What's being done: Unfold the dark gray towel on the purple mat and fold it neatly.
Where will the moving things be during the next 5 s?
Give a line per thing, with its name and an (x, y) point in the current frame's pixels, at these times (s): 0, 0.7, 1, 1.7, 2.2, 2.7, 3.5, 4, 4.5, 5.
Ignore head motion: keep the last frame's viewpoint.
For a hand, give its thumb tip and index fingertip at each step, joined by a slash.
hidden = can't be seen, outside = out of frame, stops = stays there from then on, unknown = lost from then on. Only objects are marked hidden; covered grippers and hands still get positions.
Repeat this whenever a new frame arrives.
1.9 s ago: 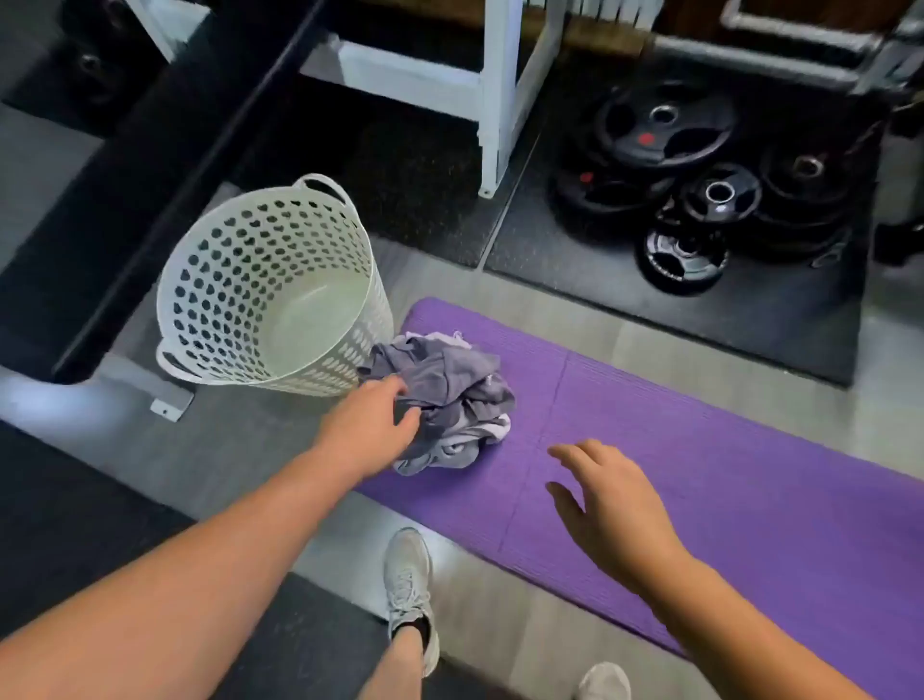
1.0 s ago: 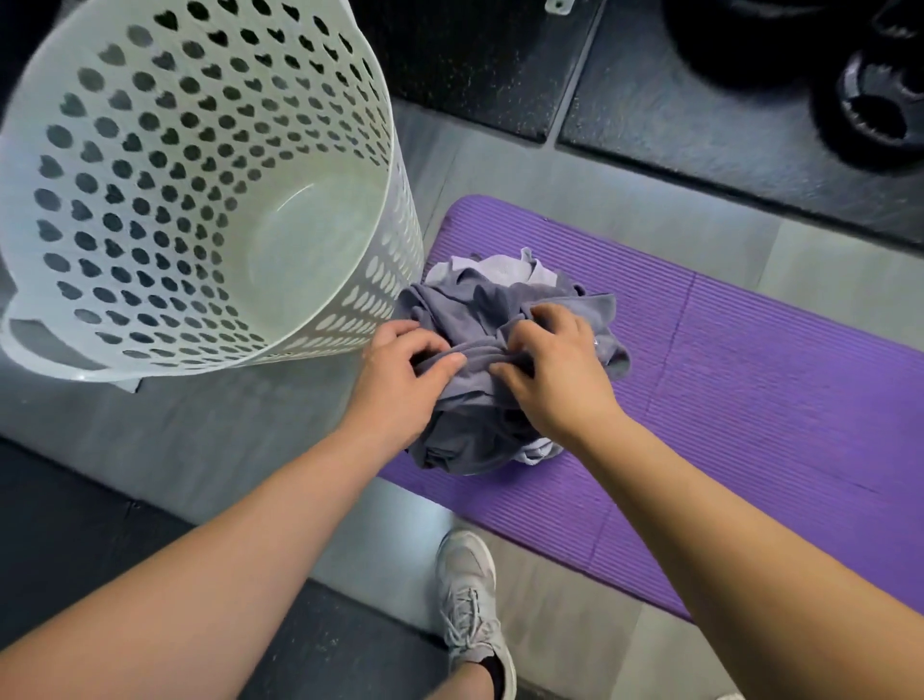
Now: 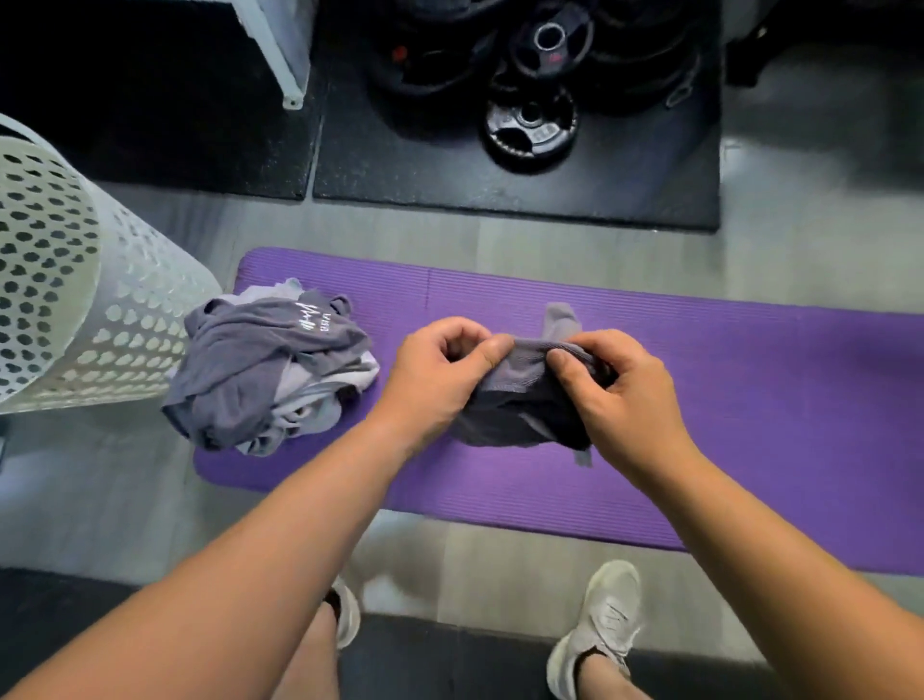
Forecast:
dark gray towel with white logo: (525, 390) (679, 417) (647, 416) (646, 405) (694, 418) (694, 430) (596, 409) (546, 410) (527, 405) (544, 408)
left hand: (511, 339)/(495, 357) (665, 449)/(662, 446) (617, 445)/(617, 447) (704, 415)/(689, 408) (753, 429)/(740, 438) (650, 417)/(640, 417) (504, 388)/(487, 380) (501, 379)/(493, 365) (494, 371)/(492, 371) (504, 370)/(504, 369)
right hand: (554, 357)/(551, 361) (772, 436)/(774, 440) (721, 456)/(721, 458) (745, 429)/(748, 430) (858, 369)/(858, 372) (761, 409)/(761, 421) (606, 402)/(605, 400) (509, 366)/(511, 364) (503, 345)/(505, 353) (515, 374)/(525, 374)

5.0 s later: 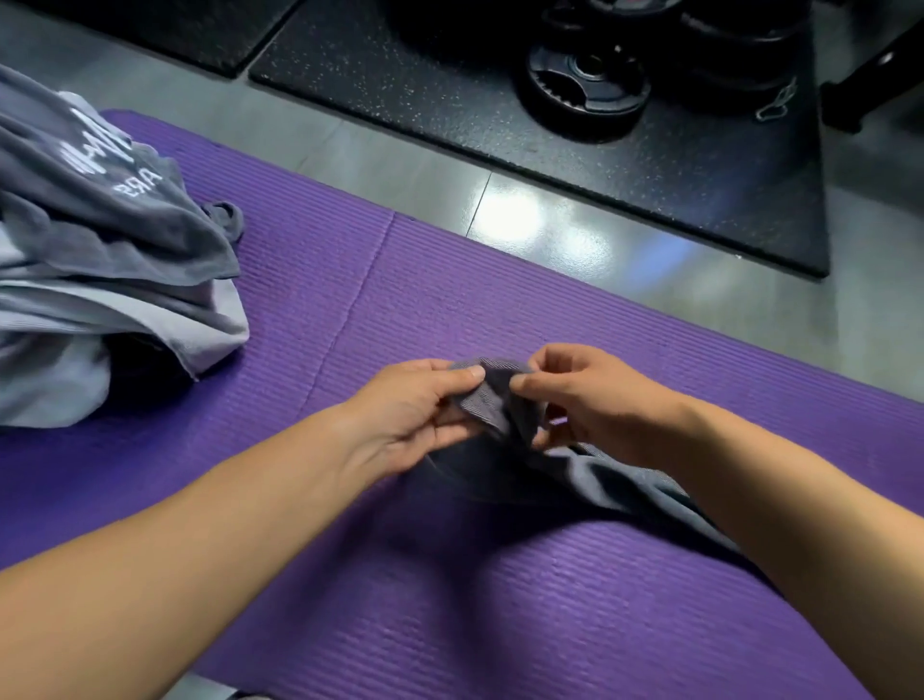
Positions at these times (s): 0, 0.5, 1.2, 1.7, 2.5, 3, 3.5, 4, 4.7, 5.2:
dark gray towel with white logo: (563, 469) (631, 475) (635, 488) (601, 471) (516, 475) (487, 451) (478, 450) (486, 459) (609, 482) (669, 486)
left hand: (486, 371)/(486, 371) (532, 354)/(552, 331) (372, 397)/(372, 396) (325, 411)/(327, 411) (327, 483)/(318, 500) (298, 528)/(286, 516) (292, 537)/(284, 509) (308, 493)/(276, 470) (602, 433)/(609, 431) (638, 450)/(646, 448)
right hand: (508, 384)/(529, 388) (556, 313)/(499, 363) (580, 434)/(599, 437) (581, 346)/(607, 359) (494, 311)/(507, 315) (437, 274)/(441, 278) (376, 357)/(395, 367) (453, 339)/(461, 357) (685, 523)/(697, 516) (720, 495)/(730, 510)

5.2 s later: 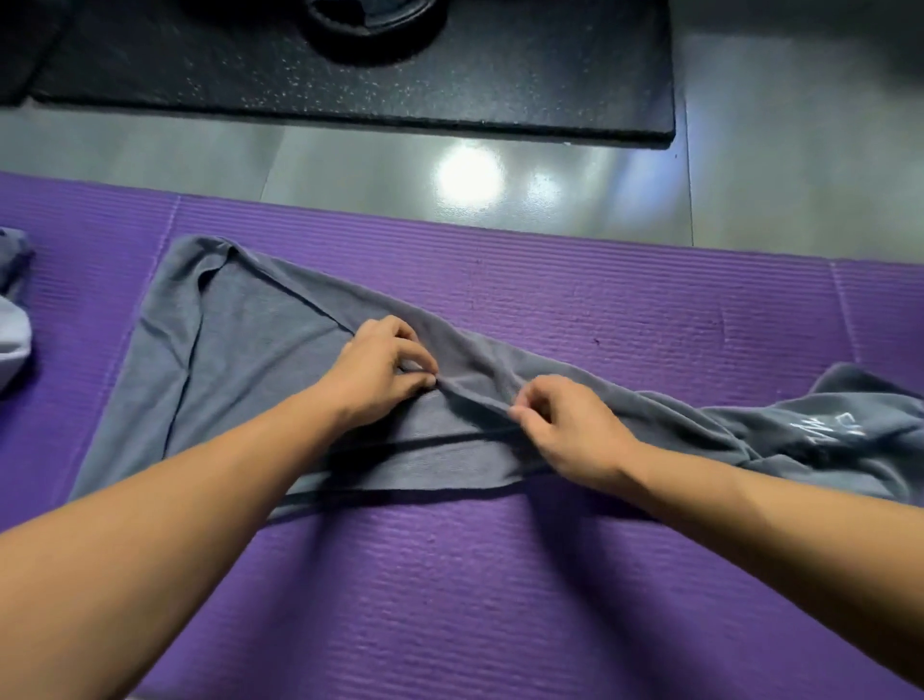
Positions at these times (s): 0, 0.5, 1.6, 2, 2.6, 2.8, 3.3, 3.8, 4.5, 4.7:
dark gray towel with white logo: (462, 411) (514, 401) (574, 368) (647, 369) (631, 381) (662, 389) (685, 394) (692, 399) (675, 421) (671, 446)
left hand: (435, 381)/(440, 376) (516, 295)/(518, 294) (702, 346)/(690, 318) (865, 378)/(855, 361) (775, 420)/(745, 373) (776, 437)/(722, 374) (780, 456)/(725, 388) (731, 502)/(700, 465) (703, 581)/(702, 546) (739, 630)/(725, 606)
right hand: (513, 409)/(523, 422) (615, 331)/(621, 330) (778, 484)/(788, 442) outside outside (913, 418)/(919, 448) outside outside outside outside

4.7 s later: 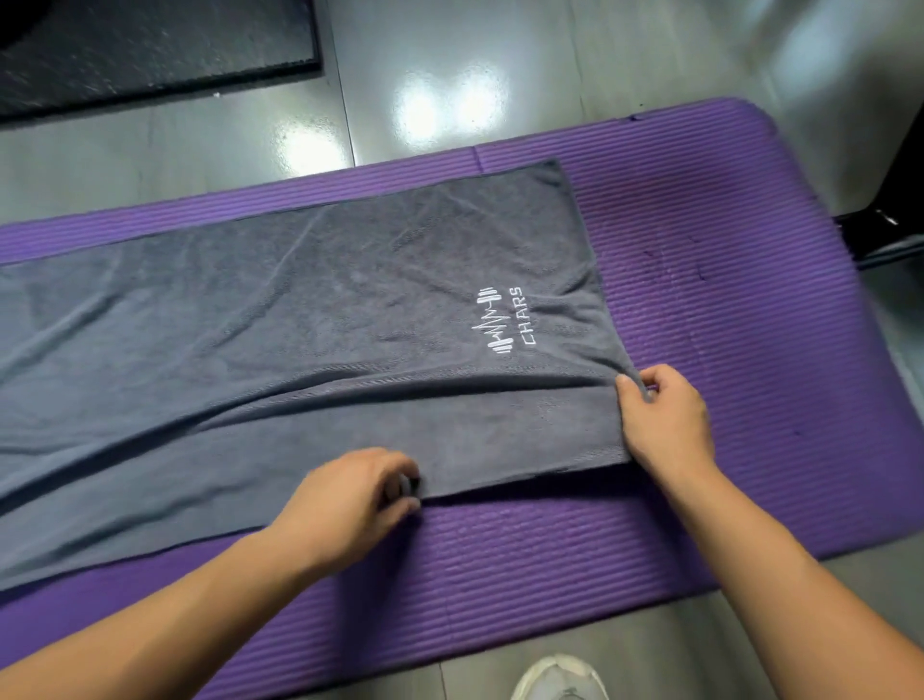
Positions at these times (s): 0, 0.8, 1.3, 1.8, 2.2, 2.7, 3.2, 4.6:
dark gray towel with white logo: (274, 361) (264, 394) (138, 417) (31, 455) (48, 454) (83, 445) (33, 456) outside
left hand: (419, 500)/(412, 485) (345, 493)/(285, 403) outside outside outside outside outside outside
right hand: (622, 375)/(629, 392) (517, 470)/(534, 408) (80, 541)/(202, 473) outside outside outside outside outside

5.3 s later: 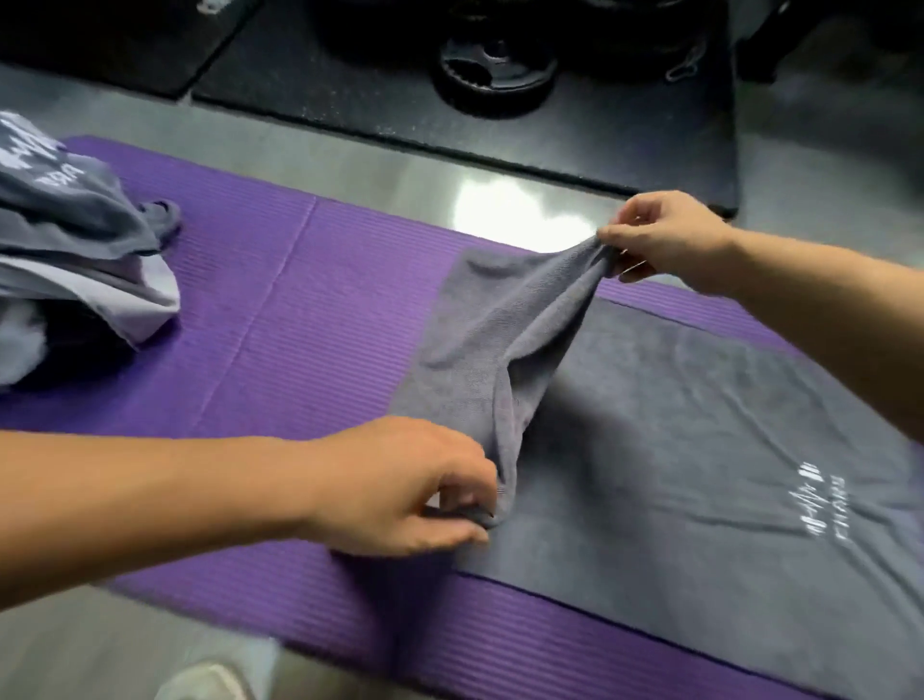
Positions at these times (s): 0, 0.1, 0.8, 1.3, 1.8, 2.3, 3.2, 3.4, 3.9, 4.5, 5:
dark gray towel with white logo: (621, 447) (649, 468) (679, 475) (690, 482) (667, 487) (708, 495) (723, 487) (728, 485) (731, 480) (741, 489) (769, 501)
left hand: (492, 525)/(480, 510) (605, 547)/(588, 526) outside outside (751, 399)/(735, 368) (669, 335)/(670, 311) (659, 429)/(635, 389) (657, 455)/(638, 413) (670, 496)/(628, 429) (640, 562)/(581, 488) (592, 556)/(554, 529)
right hand: (597, 236)/(610, 241) (668, 270)/(675, 269) outside/(918, 363) outside outside outside/(920, 400) outside outside outside outside (660, 308)/(655, 297)

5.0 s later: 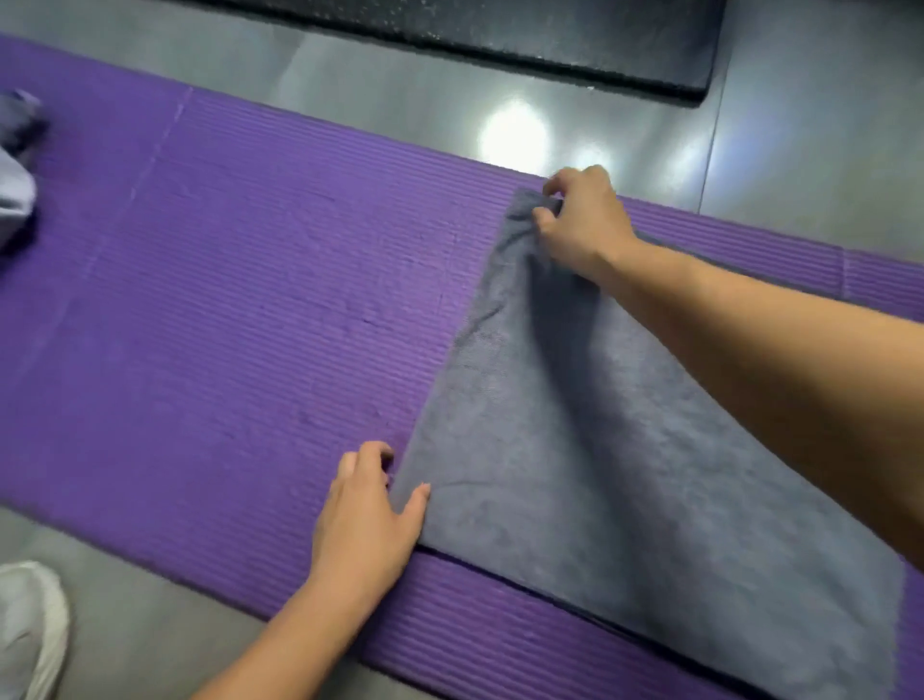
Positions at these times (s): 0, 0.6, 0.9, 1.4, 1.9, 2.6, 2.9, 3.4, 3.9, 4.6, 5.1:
dark gray towel with white logo: (650, 440) (558, 384) (463, 350) (544, 367) (614, 381) (610, 386) (608, 383) (607, 384) (641, 419) (666, 414) (660, 407)
left hand: (425, 488)/(391, 458) (354, 466)/(337, 481) (273, 447)/(258, 451) (508, 503)/(502, 502) (701, 573)/(679, 572) (531, 359)/(496, 331) (545, 318)/(514, 315) (567, 265)/(533, 258) (493, 397)/(418, 397) (476, 409)/(455, 389) (626, 368)/(623, 317)
right hand: (540, 208)/(545, 196) (432, 171)/(440, 165) (347, 115)/(361, 125) (579, 129)/(586, 137) (768, 206)/(736, 174) (727, 347)/(754, 326) (686, 434)/(714, 437) (673, 453)/(703, 453) (765, 370)/(804, 381) (836, 370)/(874, 339) (652, 377)/(654, 332)

